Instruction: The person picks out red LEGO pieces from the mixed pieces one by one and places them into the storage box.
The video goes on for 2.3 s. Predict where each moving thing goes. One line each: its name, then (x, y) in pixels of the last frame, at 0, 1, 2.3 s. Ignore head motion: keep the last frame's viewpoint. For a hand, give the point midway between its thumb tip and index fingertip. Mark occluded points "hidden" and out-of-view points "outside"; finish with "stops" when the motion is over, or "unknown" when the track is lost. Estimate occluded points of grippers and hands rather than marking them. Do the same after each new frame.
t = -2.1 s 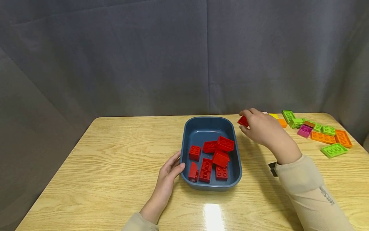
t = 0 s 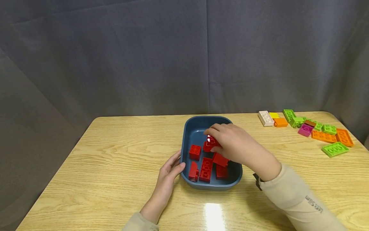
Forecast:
red curved LEGO brick: (212, 140) (209, 150) (209, 150)

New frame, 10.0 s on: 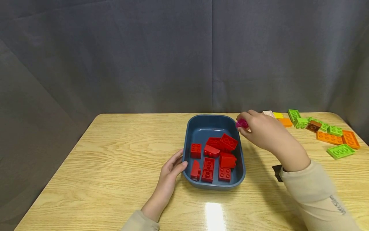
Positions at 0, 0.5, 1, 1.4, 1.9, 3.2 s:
magenta LEGO brick: (242, 124) (228, 132) (217, 137) (211, 141) (208, 143) (198, 138)
right hand: (236, 126) (223, 134) (212, 137) (207, 140) (208, 142) (212, 138)

